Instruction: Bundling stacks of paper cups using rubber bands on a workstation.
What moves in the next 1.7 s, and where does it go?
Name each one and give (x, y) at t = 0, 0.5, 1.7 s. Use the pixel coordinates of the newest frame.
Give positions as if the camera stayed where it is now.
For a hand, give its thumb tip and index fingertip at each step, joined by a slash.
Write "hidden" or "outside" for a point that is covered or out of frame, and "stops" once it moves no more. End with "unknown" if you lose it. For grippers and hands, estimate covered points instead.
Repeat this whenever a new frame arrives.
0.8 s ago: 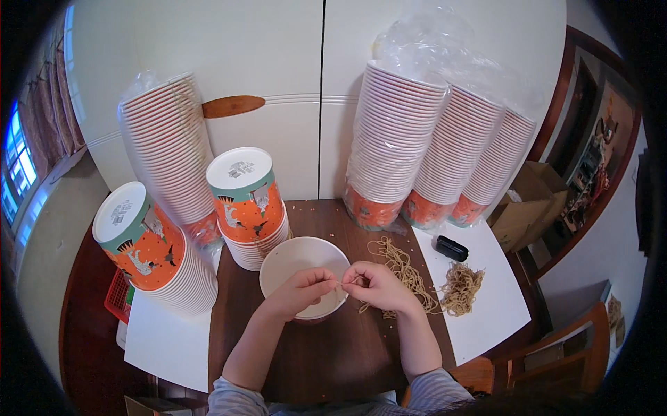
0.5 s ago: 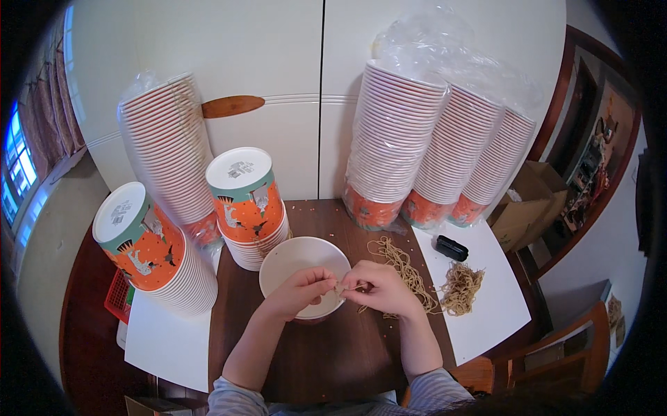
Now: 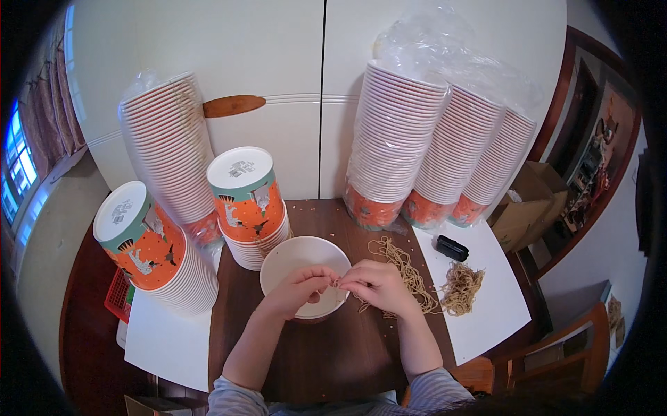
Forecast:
left hand: (330, 280)/(336, 283) (340, 292)/(339, 289) (334, 286)/(336, 288)

